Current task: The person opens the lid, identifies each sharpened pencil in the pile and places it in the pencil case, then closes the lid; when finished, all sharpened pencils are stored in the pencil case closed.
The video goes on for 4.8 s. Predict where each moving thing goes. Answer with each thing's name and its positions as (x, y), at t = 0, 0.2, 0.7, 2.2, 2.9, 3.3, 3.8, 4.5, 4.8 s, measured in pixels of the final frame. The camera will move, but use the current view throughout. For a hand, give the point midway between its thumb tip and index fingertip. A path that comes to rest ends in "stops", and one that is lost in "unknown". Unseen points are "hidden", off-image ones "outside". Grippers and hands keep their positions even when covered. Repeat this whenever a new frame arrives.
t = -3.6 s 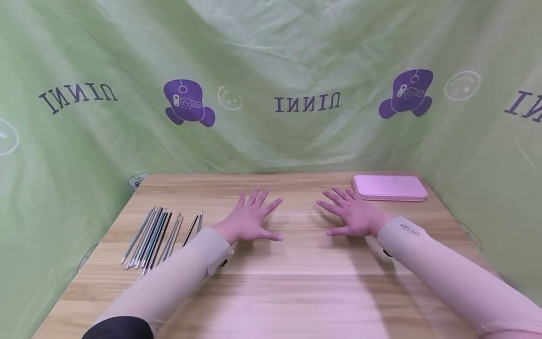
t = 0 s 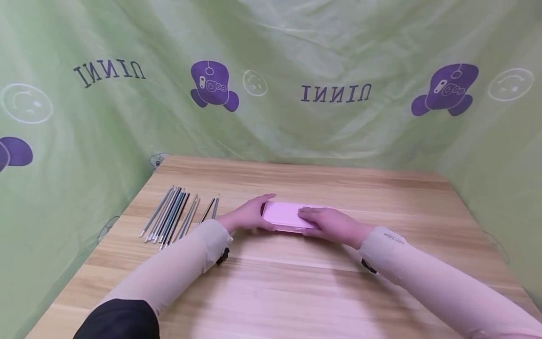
teal pencil: (215, 209) (215, 209) (215, 209) (215, 209) (215, 209) (213, 226) (216, 228) (222, 230) (225, 226)
left hand: (275, 211) (272, 208) (271, 208) (270, 225) (223, 195) (216, 207) (218, 217) (220, 221) (225, 217)
right hand: (302, 223) (300, 220) (301, 216) (329, 224) unknown

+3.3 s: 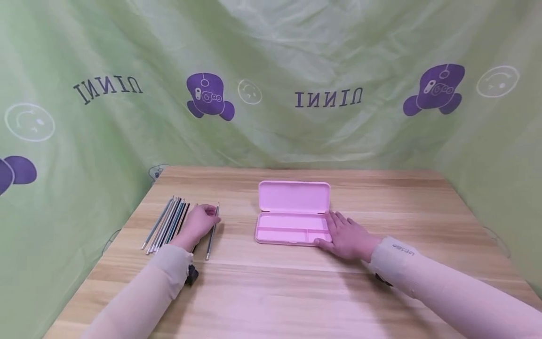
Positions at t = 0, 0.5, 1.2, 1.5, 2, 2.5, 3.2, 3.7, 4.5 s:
teal pencil: (213, 233) (216, 235) (223, 237) (225, 232) (237, 211) (260, 200) (293, 203) (291, 219) (297, 229)
left hand: (216, 215) (218, 224) (220, 228) (225, 224) (236, 201) (260, 191) (295, 203) (296, 218) (293, 217)

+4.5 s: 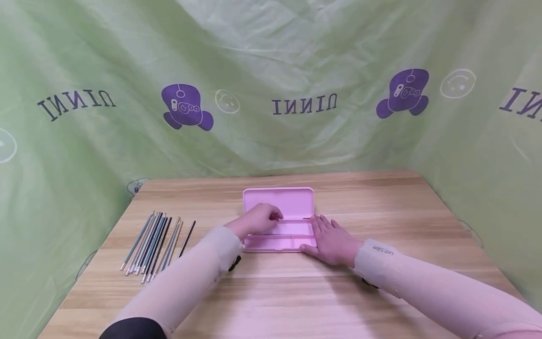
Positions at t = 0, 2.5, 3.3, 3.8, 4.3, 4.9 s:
teal pencil: (137, 241) (141, 231) (216, 194) (264, 215) (277, 227) (280, 231)
left hand: (277, 223) (139, 226) (217, 193) (265, 216) (279, 228) (279, 231)

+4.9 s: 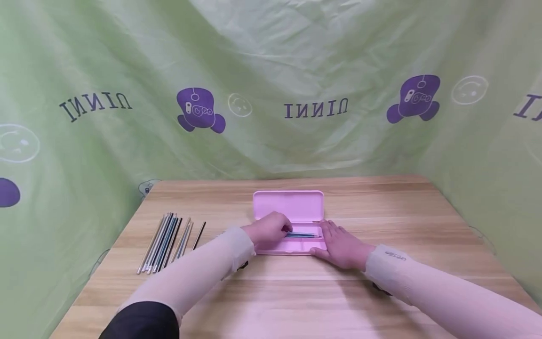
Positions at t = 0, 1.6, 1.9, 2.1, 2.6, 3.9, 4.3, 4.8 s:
yellow pencil: (152, 244) (152, 242) (152, 242) (152, 242) (151, 237) (257, 191) (279, 207) (285, 218)
left hand: (289, 233) (156, 222) unknown

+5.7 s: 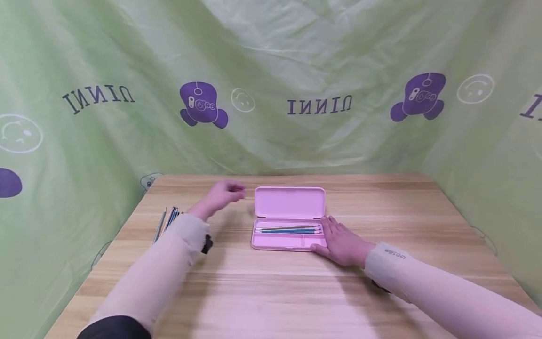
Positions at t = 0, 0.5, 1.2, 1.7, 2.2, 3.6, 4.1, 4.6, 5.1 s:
teal pencil: (158, 232) (158, 232) (157, 239) (157, 240) (156, 232) (259, 193) (282, 205) (287, 216) (288, 224)
left hand: (244, 193) (162, 211) (157, 232) (158, 236) (159, 224) (262, 188) (288, 204) (293, 216) (283, 210)

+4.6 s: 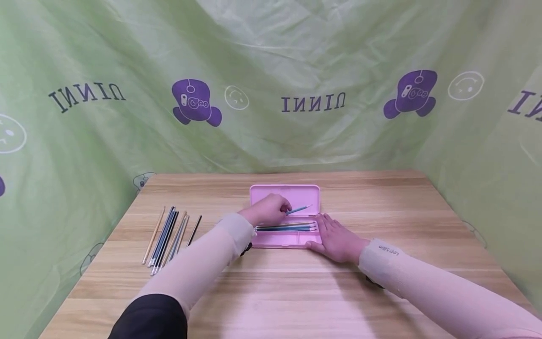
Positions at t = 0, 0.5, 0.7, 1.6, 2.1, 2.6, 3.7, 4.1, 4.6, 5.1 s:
yellow pencil: (153, 234) (153, 234) (153, 234) (153, 234) (156, 234) (155, 231) (204, 186) (246, 190) (270, 193) (280, 199)
left hand: (289, 214) (279, 208) (255, 197) (149, 222) (153, 234) (150, 230) (204, 184) (247, 188) (270, 194) (280, 200)

